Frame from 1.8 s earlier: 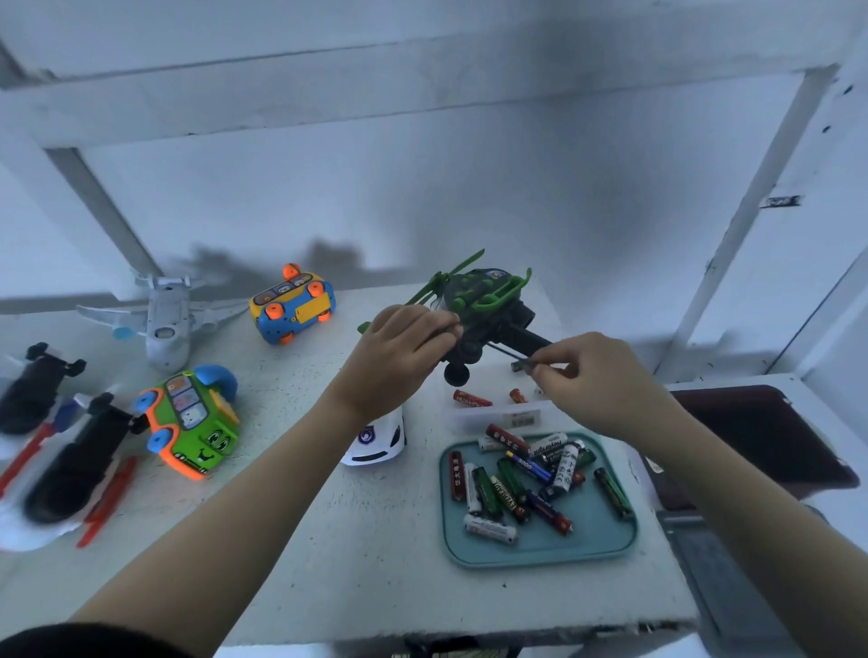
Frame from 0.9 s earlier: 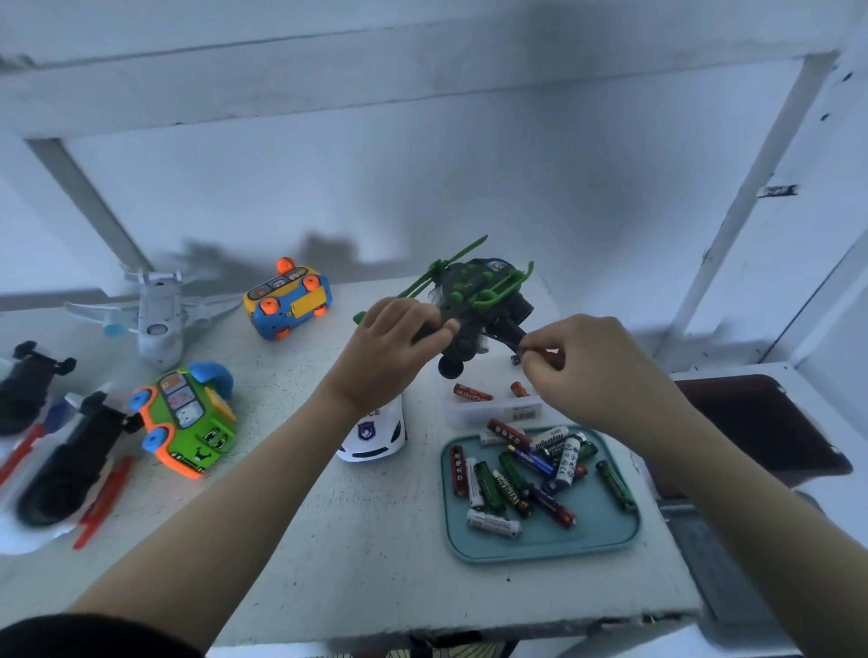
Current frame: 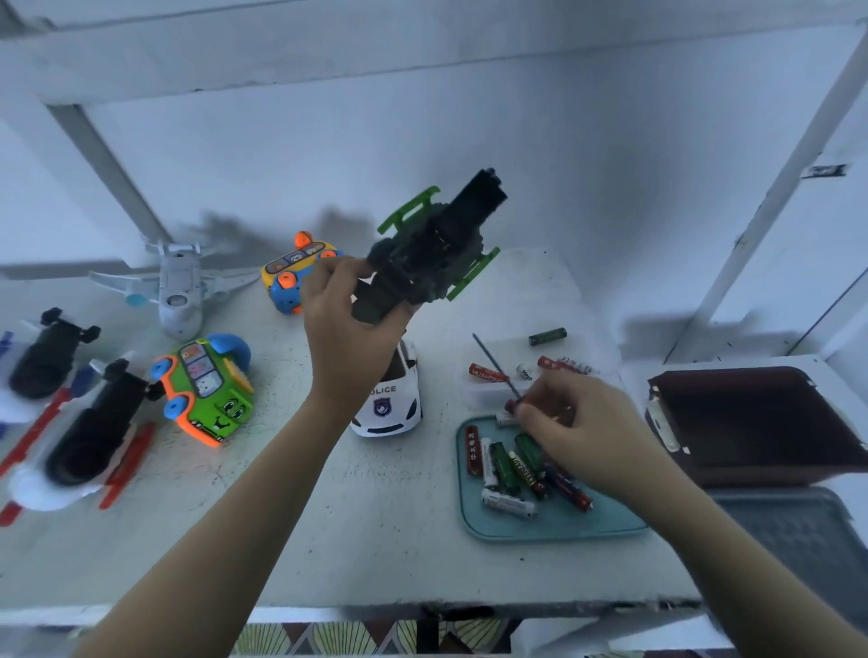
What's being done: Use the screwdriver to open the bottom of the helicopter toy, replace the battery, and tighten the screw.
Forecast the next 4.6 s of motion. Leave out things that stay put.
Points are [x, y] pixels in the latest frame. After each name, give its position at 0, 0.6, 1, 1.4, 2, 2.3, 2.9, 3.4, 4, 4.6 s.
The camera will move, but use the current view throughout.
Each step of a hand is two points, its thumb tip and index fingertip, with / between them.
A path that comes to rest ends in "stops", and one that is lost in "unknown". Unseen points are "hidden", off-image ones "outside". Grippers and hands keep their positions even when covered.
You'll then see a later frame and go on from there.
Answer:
green and black toy helicopter: [426, 254] [344, 401] [315, 488] [328, 495] [330, 479] [337, 488] [307, 492] [318, 472] [318, 465] [341, 472]
red-handled screwdriver: [518, 399] [369, 555] [305, 610] stops
red battery: [473, 450] [473, 450] [454, 437] [431, 422] [387, 392] [268, 455] hidden hidden hidden [336, 468]
left hand: [413, 293]/[380, 276] [305, 442]/[298, 395] [273, 522]/[274, 466] [283, 523]/[279, 463] [283, 505]/[262, 458] [299, 510]/[273, 458] [289, 502]/[278, 448] [291, 490]/[286, 440] [290, 487]/[288, 440] [296, 484]/[292, 439]
right hand: [513, 400]/[520, 413] [410, 471]/[447, 490] [466, 425]/[489, 425] [456, 428]/[480, 445] [407, 381]/[412, 364] [284, 429]/[274, 401] [310, 477]/[307, 481] [326, 490]/[315, 465] [317, 483]/[332, 489] [369, 447]/[343, 415]

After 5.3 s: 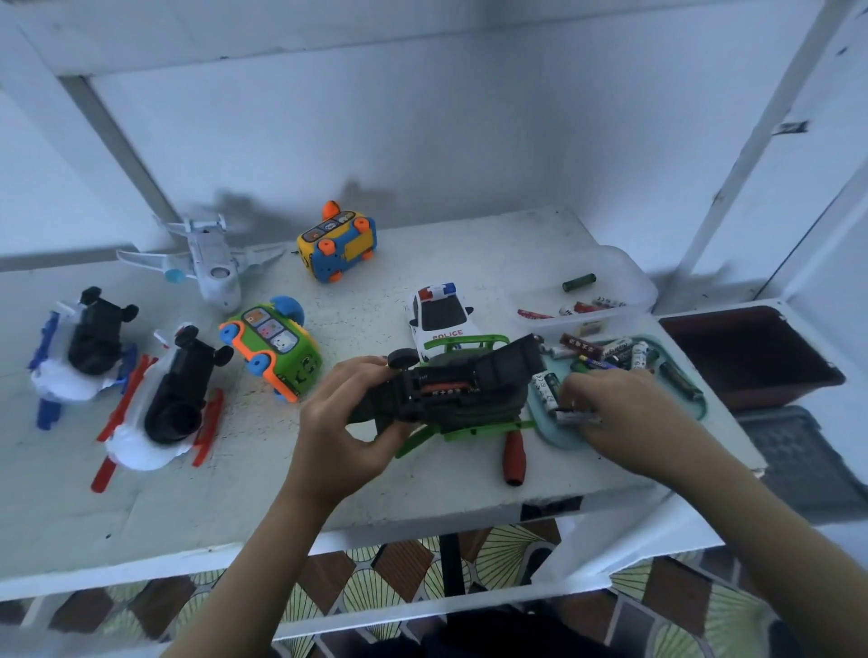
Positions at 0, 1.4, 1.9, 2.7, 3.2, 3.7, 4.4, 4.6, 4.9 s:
green and black toy helicopter: [452, 391] [437, 398] [433, 395] [452, 394] [453, 396] [447, 398] [442, 395] [440, 395] [431, 389]
white battery: [576, 417] hidden [433, 393] [448, 392] [448, 395] [446, 394] [444, 388] [441, 388] [427, 393]
white battery: [545, 392] hidden hidden [539, 385] [537, 292] [449, 373] [446, 368] [437, 371] [425, 379]
left hand: [414, 409]/[397, 373] [411, 409]/[398, 369] [411, 408]/[399, 371] [414, 413]/[396, 373] [412, 417]/[395, 377] [411, 416]/[391, 378] [415, 412]/[390, 379] [414, 414]/[390, 379] [403, 419]/[378, 388]
right hand: [578, 412]/[559, 399] [432, 391]/[419, 389] [439, 397]/[420, 386] [529, 390]/[545, 377] [555, 288]/[541, 273] [453, 362]/[456, 355] [464, 332]/[475, 340] [454, 342]/[471, 350] [434, 400]/[449, 355]

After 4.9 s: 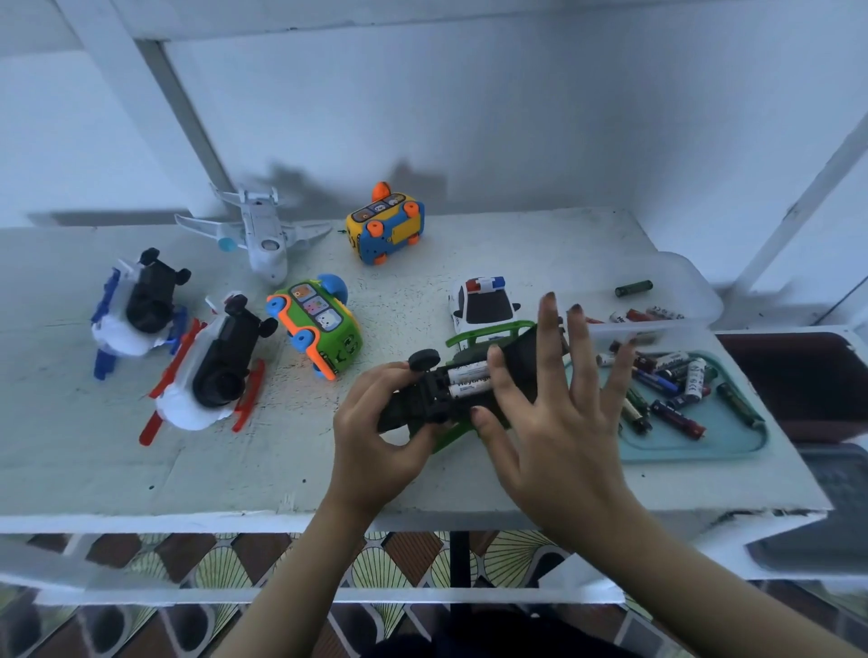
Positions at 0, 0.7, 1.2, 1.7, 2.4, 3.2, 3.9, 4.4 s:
green and black toy helicopter: [475, 384] [477, 384] [472, 394] [469, 388] [458, 385] [452, 385] [441, 390] [442, 389]
red-handled screwdriver: [558, 445] [558, 445] hidden hidden [550, 435] [538, 334] [375, 351] [373, 357]
left hand: [443, 411]/[420, 377] [442, 415]/[421, 378] [436, 421]/[417, 384] [434, 416]/[421, 376] [413, 417]/[393, 374] [412, 421]/[385, 373] stops
right hand: [480, 397]/[497, 352] [510, 375]/[543, 292] [452, 406]/[448, 344] [471, 406]/[441, 375] [555, 417]/[576, 450] [555, 310]/[553, 273] [429, 324]/[407, 282] [426, 326]/[402, 280]

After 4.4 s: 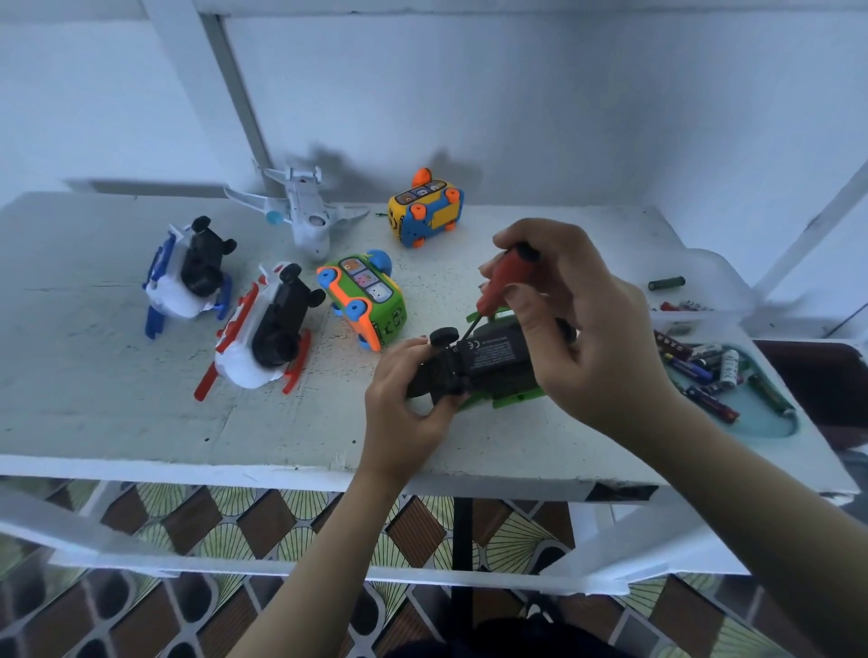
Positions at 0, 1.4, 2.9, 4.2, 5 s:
red-handled screwdriver: [492, 296] [462, 291] [468, 285] [476, 273] [485, 279]
right hand: [517, 282]/[501, 237] [446, 273]/[437, 196] [444, 252]/[432, 201] [489, 221]/[454, 189] [476, 231]/[468, 189]

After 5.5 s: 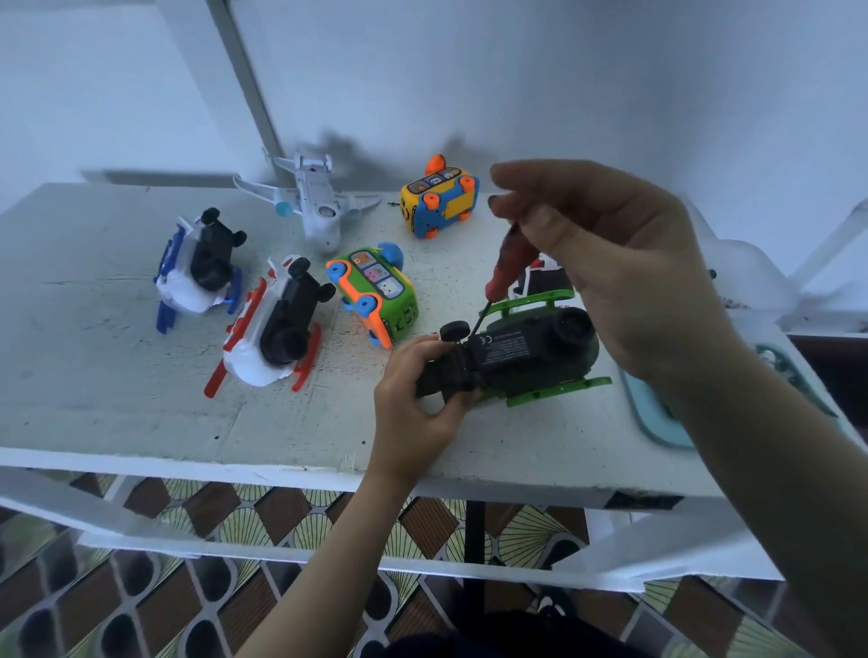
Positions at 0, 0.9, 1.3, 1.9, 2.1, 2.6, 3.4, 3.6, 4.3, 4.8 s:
green and black toy helicopter: [515, 354] [515, 354] [514, 355] [513, 354] [516, 352] [519, 353] [522, 349] [538, 324] [597, 131] [547, 199]
red-handled screwdriver: [500, 279] [504, 274] [503, 290] [507, 288] [580, 240] [625, 358] [600, 382] stops
left hand: [476, 385]/[452, 340] [476, 384]/[454, 342] [475, 385]/[454, 342] [475, 386]/[453, 343] [477, 386]/[453, 343] [478, 390]/[454, 346] [478, 388]/[455, 349] [481, 346]/[467, 316] [505, 18]/[535, 71] [536, 114]/[538, 142]
right hand: [518, 217]/[499, 171] [536, 202]/[508, 165] [487, 248]/[483, 216] [496, 262]/[506, 232] [607, 222]/[627, 210] [617, 373]/[643, 370] [585, 407]/[627, 332] [597, 376]/[615, 310] [599, 192]/[639, 98] [535, 193]/[559, 214]

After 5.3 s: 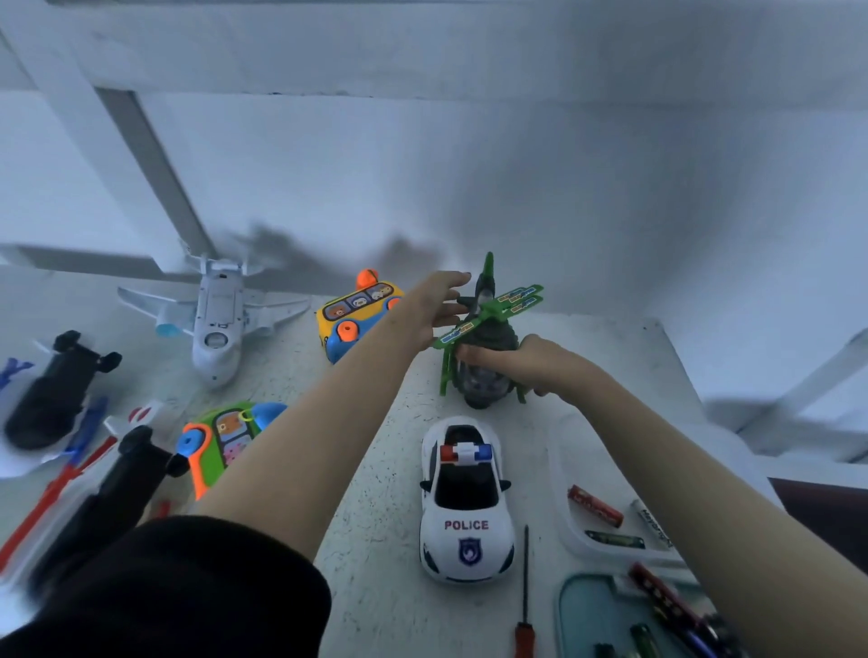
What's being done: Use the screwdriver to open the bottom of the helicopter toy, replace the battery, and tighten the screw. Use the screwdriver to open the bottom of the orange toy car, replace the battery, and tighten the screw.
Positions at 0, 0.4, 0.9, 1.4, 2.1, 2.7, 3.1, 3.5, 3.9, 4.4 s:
red-handled screwdriver: [525, 628] [525, 628] [525, 628] [525, 628] [525, 628] [525, 628] [525, 628] [534, 629] [565, 642] [375, 605]
white toy police car: [465, 498] [465, 498] [468, 503] [464, 528] [428, 545] [436, 550] stops
green and orange toy car: [228, 441] [228, 441] [228, 441] [228, 441] [239, 488] [254, 636] [249, 627] [258, 573] [236, 566] [241, 597]
left hand: [469, 279]/[464, 290] [453, 282]/[439, 288] [454, 538]/[435, 425] [446, 550]/[430, 431] [282, 537]/[277, 463] [170, 565]/[229, 591] outside/[209, 548] [252, 637]/[217, 523] [248, 638]/[206, 547] outside/[215, 561]
right hand: [458, 346]/[500, 361] [477, 352]/[531, 353] [447, 475]/[469, 420] [445, 500]/[471, 427] [379, 576]/[391, 529] [339, 623]/[345, 578] [331, 601]/[348, 560] outside outside outside

